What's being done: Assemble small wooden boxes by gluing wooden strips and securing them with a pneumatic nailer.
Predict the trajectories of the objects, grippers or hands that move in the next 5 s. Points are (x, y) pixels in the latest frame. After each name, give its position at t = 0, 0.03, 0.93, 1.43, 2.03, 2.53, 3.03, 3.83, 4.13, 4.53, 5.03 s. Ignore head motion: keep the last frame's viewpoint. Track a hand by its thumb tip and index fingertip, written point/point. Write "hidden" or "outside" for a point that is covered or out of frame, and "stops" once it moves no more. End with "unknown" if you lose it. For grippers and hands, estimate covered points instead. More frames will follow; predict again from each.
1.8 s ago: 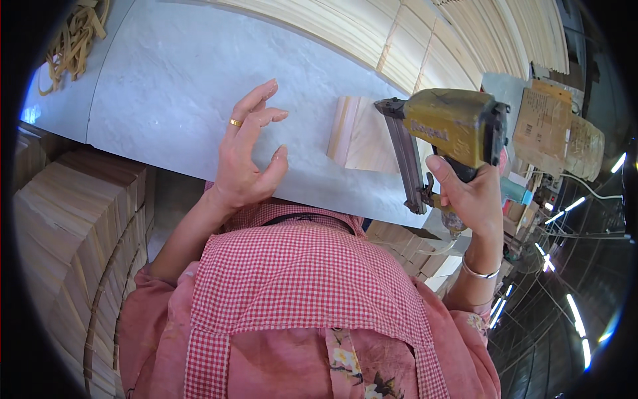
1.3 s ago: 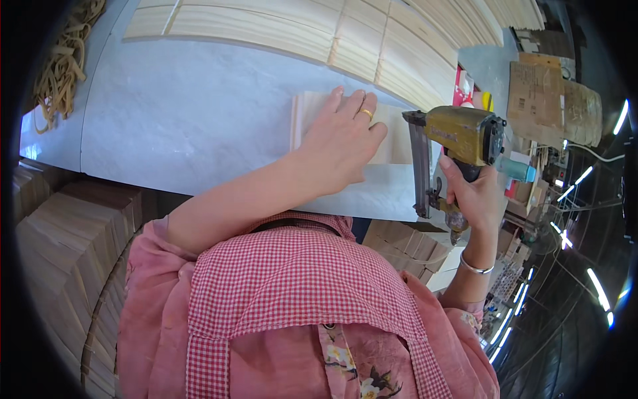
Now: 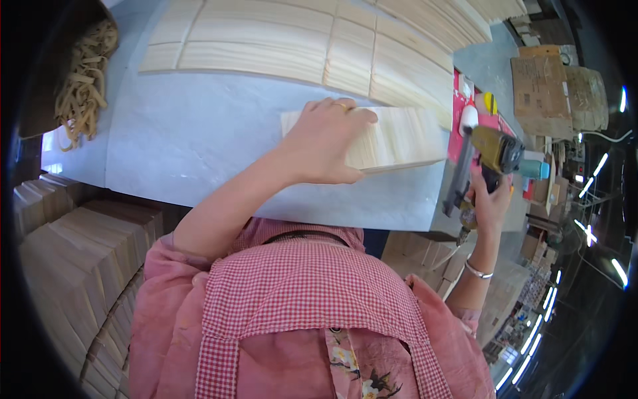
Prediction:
yellow pneumatic nailer: (486, 160) (487, 164) (459, 170) (462, 182) stops
assembled wooden box: (367, 140) (369, 136) (193, 156) (215, 297) (205, 303) (192, 315) hidden hidden hidden hidden hidden
grooved wooden strip (box frame): (299, 70) (299, 70) (299, 70) (299, 70) (299, 70) (299, 57) (284, 78) (298, 64) (289, 126) (290, 135) (292, 137)
left hand: (350, 159)/(362, 126) (348, 155)/(358, 119) (181, 183)/(184, 158) (218, 326)/(224, 316) (212, 303)/(216, 300) (194, 266)/(199, 267) (181, 161)/(175, 130) (176, 122)/(184, 96) (210, 131)/(210, 111) (228, 138)/(222, 120) (236, 180)/(217, 128)
right hand: (473, 171)/(477, 171) (475, 175)/(479, 173) (458, 177)/(471, 173) (428, 119)/(438, 109) (388, 126)/(397, 106) (406, 114)/(411, 96) (408, 136)/(412, 117) (386, 136)/(386, 124) (320, 184)/(317, 167) (302, 170)/(310, 163) (304, 169)/(312, 161)

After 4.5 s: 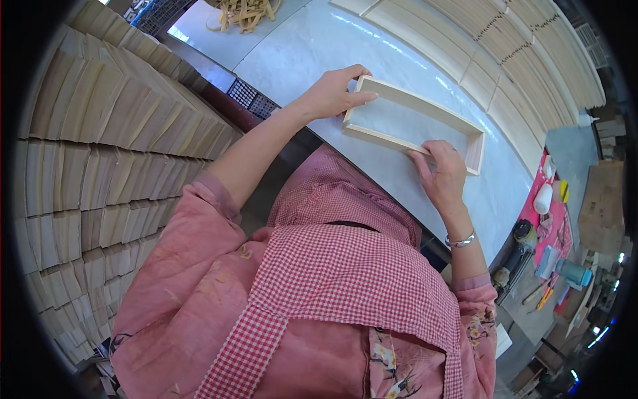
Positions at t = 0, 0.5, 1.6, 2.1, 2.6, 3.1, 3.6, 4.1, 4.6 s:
grooved wooden strip (box frame): (414, 125) (416, 125) (383, 128) (392, 125) (407, 123) (423, 131) (420, 129) (414, 131) (410, 130)
tan rubber band: hidden hidden hidden outside (406, 56) (382, 78) (395, 122) (405, 156) (399, 156)
left hand: (368, 97)/(368, 83) (356, 131)/(360, 87) (360, 149)/(370, 96) (360, 148)/(370, 95) (352, 138)/(363, 76) (351, 143)/(361, 84) (354, 135)/(364, 82) (342, 136)/(356, 81) (334, 133)/(344, 91)
right hand: (413, 153)/(422, 150) (414, 154)/(424, 150) (284, 22)/(291, 19) outside (406, 58)/(411, 60) (361, 112)/(367, 113) (368, 169)/(368, 159) (484, 169)/(492, 150) (472, 169)/(474, 156)

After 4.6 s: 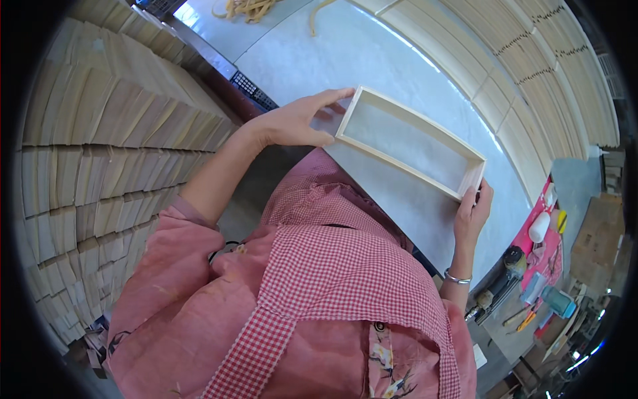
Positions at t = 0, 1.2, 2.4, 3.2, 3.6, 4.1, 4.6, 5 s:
grooved wooden strip (box frame): (412, 143) (410, 144) (457, 131) (434, 143) stops
tan rubber band: (397, 168) (395, 167) (473, 127) (417, 154) stops
white glue bottle with red nozzle: (539, 226) (539, 226) (539, 226) (541, 230) (524, 201) (435, 158) (442, 139) (453, 126)
left hand: (331, 139)/(346, 95) (331, 125)/(339, 118) (399, 59)/(391, 83) (338, 116)/(340, 108) (348, 120)/(353, 108) (368, 125)/(374, 110) stops
right hand: (470, 190)/(475, 176) (472, 190)/(475, 179) (524, 187)/(505, 189) (538, 228)/(539, 240) (529, 213)/(533, 211) (428, 170)/(462, 150) (432, 147)/(467, 130) (443, 132)/(478, 120)

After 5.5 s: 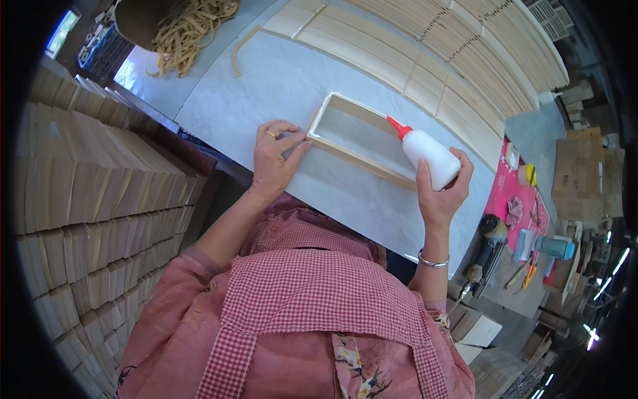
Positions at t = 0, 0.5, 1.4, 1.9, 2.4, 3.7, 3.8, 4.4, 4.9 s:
grooved wooden strip (box frame): (377, 140) (375, 142) (375, 142) (381, 141) (377, 143) (366, 145) (362, 143) (347, 132) (363, 135)
white glue bottle with red nozzle: (430, 158) (467, 192) (462, 231) (363, 173) (418, 211) (503, 199) (513, 185) stops
left hand: (304, 145)/(305, 135) (302, 145)/(302, 133) (298, 142)/(299, 132) (304, 145)/(307, 134) (302, 144)/(305, 134) (286, 145)/(286, 136) (281, 142)/(282, 132) (271, 131)/(269, 117) (277, 132)/(278, 116)
right hand: (420, 163)/(452, 149) (458, 195)/(486, 190) (453, 236)/(481, 227) (357, 184)/(390, 161) (410, 217)/(442, 203) (496, 203)/(504, 215) (508, 184)/(515, 197) (510, 294)/(506, 314) (489, 319)/(484, 334)

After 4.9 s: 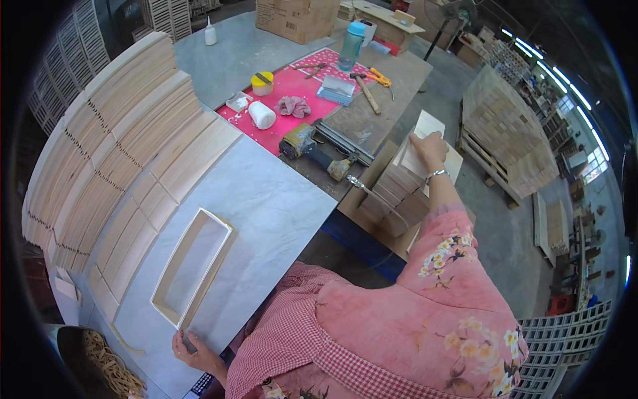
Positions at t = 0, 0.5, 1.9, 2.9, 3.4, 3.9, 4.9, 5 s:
grooved wooden strip (box frame): (194, 267) (195, 243) (199, 286) (206, 287) (205, 287) (211, 279) (211, 272) (221, 260)
thin rectangular wooden panel: (423, 143) (214, 287) (181, 270) (183, 278) (183, 274) (192, 263) (192, 255) (189, 259)
left hand: (187, 337)/(176, 333) (175, 322)/(172, 306) (187, 324)/(178, 322) (185, 327)/(178, 326) (183, 328)/(177, 327) (183, 331)/(176, 328) (196, 296)/(179, 291) (218, 272)/(196, 262)
right hand: (408, 135)/(427, 138) (252, 291)/(210, 277) (227, 220)/(185, 215) (225, 239)/(191, 229) (222, 240)/(187, 231) (248, 218)/(243, 214) (216, 215)/(216, 212) (211, 217)/(210, 214)

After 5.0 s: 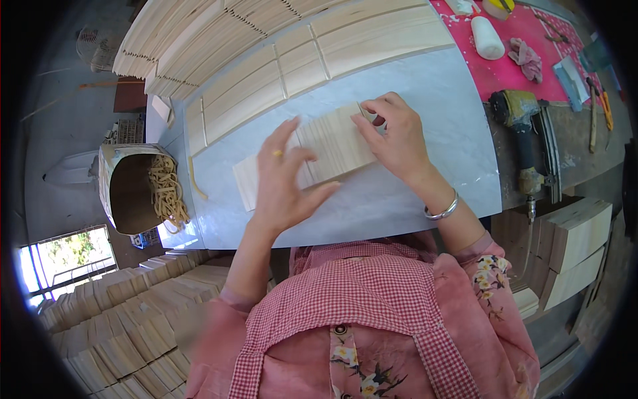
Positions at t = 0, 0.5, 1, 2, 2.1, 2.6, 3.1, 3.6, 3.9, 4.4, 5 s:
yellow pneumatic nailer: (520, 120) (520, 120) (520, 120) (473, 161) (460, 166) (451, 168) (443, 135) (438, 118) (419, 85) (415, 79) (445, 145)
grooved wooden strip (box frame): (344, 175) hidden hidden (284, 197) (285, 197) hidden hidden hidden hidden hidden (339, 177)
thin rectangular wooden panel: (307, 155) (303, 154) (306, 156) (313, 155) (313, 155) (313, 157) (313, 158) (314, 159) (314, 160) (313, 161) (321, 152)
left hand: (331, 184)/(313, 163) (350, 172)/(333, 150) (352, 166)/(333, 148) (362, 154)/(352, 129) (362, 155)/(352, 129) (361, 154)/(350, 129) (360, 156)/(351, 133) (360, 156)/(351, 135) (362, 158)/(350, 138) (363, 161)/(352, 134) (301, 185)/(289, 160)
right hand: (365, 120)/(364, 116) (360, 120)/(363, 119) (458, 127)/(468, 103) (456, 199)/(466, 192) (439, 203)/(450, 194) (423, 202)/(435, 205) (420, 170)/(434, 178) (413, 155)/(432, 165) (400, 119)/(423, 127) (400, 113)/(422, 119) (424, 185)/(438, 179)

